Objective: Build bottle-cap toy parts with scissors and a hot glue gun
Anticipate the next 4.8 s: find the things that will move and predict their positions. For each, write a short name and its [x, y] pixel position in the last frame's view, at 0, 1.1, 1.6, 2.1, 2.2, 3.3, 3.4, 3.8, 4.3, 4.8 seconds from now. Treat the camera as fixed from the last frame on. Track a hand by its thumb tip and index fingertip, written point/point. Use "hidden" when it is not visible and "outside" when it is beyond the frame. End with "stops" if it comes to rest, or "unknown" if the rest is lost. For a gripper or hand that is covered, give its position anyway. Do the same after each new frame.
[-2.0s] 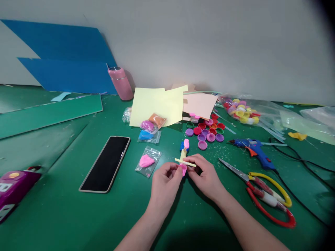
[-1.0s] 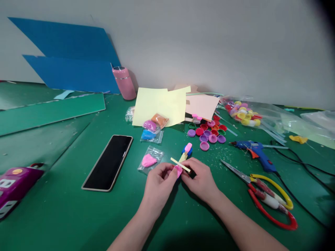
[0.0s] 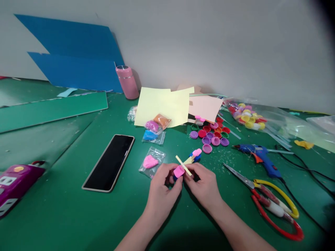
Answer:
left hand: [180, 177]/[183, 169] [179, 176]/[178, 165] [181, 174]/[184, 170] [180, 177]/[178, 166] [179, 177]/[179, 170] [179, 177]/[175, 165] [179, 177]/[174, 165] [167, 171]/[168, 167] [164, 171]/[165, 164] [166, 170]/[166, 164]
right hand: [185, 173]/[181, 171] [185, 173]/[181, 171] [186, 174]/[182, 171] [185, 173]/[181, 170] [185, 173]/[182, 170] [186, 172]/[182, 170] [186, 173]/[182, 169] [187, 172]/[182, 169] [186, 172]/[181, 168] [201, 162]/[200, 139]

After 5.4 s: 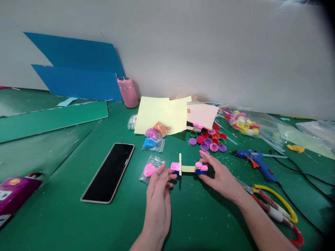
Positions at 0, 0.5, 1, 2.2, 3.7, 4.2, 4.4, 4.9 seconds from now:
toy seesaw with pink clay seats and blue caps: [188, 169] [187, 169] [186, 169] [193, 169] stops
left hand: [167, 171]/[166, 165] [166, 172]/[165, 165] [165, 172]/[165, 166] [183, 178]/[184, 166] [188, 176]/[190, 164] [189, 176]/[192, 166] [189, 176]/[191, 167] [184, 179]/[185, 166]
right hand: [203, 174]/[200, 151] [196, 176]/[199, 161] [183, 178]/[184, 160] [190, 176]/[187, 163] stops

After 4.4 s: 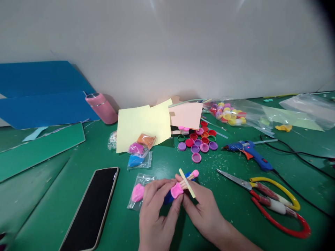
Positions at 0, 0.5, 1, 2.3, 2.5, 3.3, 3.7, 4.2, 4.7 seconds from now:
left hand: [178, 197]/[178, 185] [173, 201]/[170, 186] [177, 208]/[169, 185] [175, 195]/[178, 182] [175, 193]/[179, 182] [173, 191]/[174, 180] [174, 192]/[174, 181] [175, 193]/[175, 183] [172, 189]/[172, 182]
right hand: [183, 195]/[173, 177] [181, 195]/[172, 180] [180, 192]/[171, 179] [182, 191]/[172, 176] [182, 191]/[172, 175] [179, 192]/[171, 178] [180, 192]/[171, 178] [179, 195]/[171, 179] [182, 200]/[180, 173]

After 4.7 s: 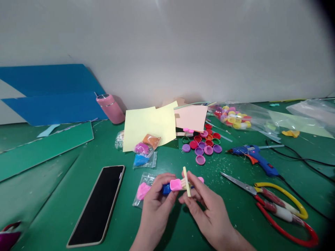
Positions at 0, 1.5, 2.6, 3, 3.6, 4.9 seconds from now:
toy seesaw with pink clay seats and blue caps: [183, 184] [188, 193] [183, 190] [185, 190] [186, 191] [197, 189]
left hand: [177, 188]/[177, 181] [181, 205]/[177, 192] [183, 207]/[181, 187] [184, 207]/[182, 188] [183, 210]/[183, 192] [183, 201]/[186, 190]
right hand: [187, 200]/[186, 173] [193, 200]/[186, 174] [186, 193]/[177, 182] [188, 193]/[185, 177] [191, 193]/[183, 166] [211, 188]/[208, 165]

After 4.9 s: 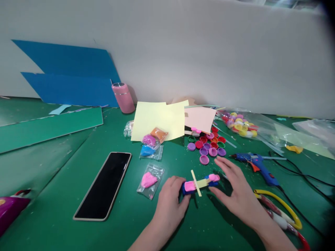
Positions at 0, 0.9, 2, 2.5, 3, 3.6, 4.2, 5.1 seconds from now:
left hand: [186, 193]/[190, 185] [193, 191]/[196, 185] [193, 192]/[196, 183] [191, 192]/[195, 187] [194, 194]/[195, 188] [194, 195]/[196, 190] [186, 199]/[192, 195] [191, 191]/[193, 195]
right hand: [215, 185]/[214, 164] [199, 195]/[192, 184] [199, 194]/[192, 185] [202, 196]/[198, 191] [202, 196]/[198, 192] [199, 193]/[198, 192] [197, 198]/[192, 182] [199, 196]/[191, 183]

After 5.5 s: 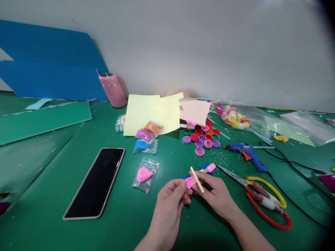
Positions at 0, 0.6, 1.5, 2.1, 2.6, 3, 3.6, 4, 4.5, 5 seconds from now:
left hand: [187, 181]/[189, 186] [187, 183]/[189, 177] [187, 182]/[190, 179] [187, 182]/[191, 179] [193, 189]/[196, 180] [193, 187]/[197, 180] [193, 188]/[196, 176] [193, 187]/[197, 179] stops
right hand: [194, 186]/[187, 175] [195, 186]/[186, 174] [194, 186]/[186, 175] [195, 187]/[188, 174] [197, 187]/[189, 173] [198, 186]/[189, 174] [202, 202]/[195, 194] [196, 202]/[191, 181] [197, 202]/[192, 183] [202, 207]/[197, 189]

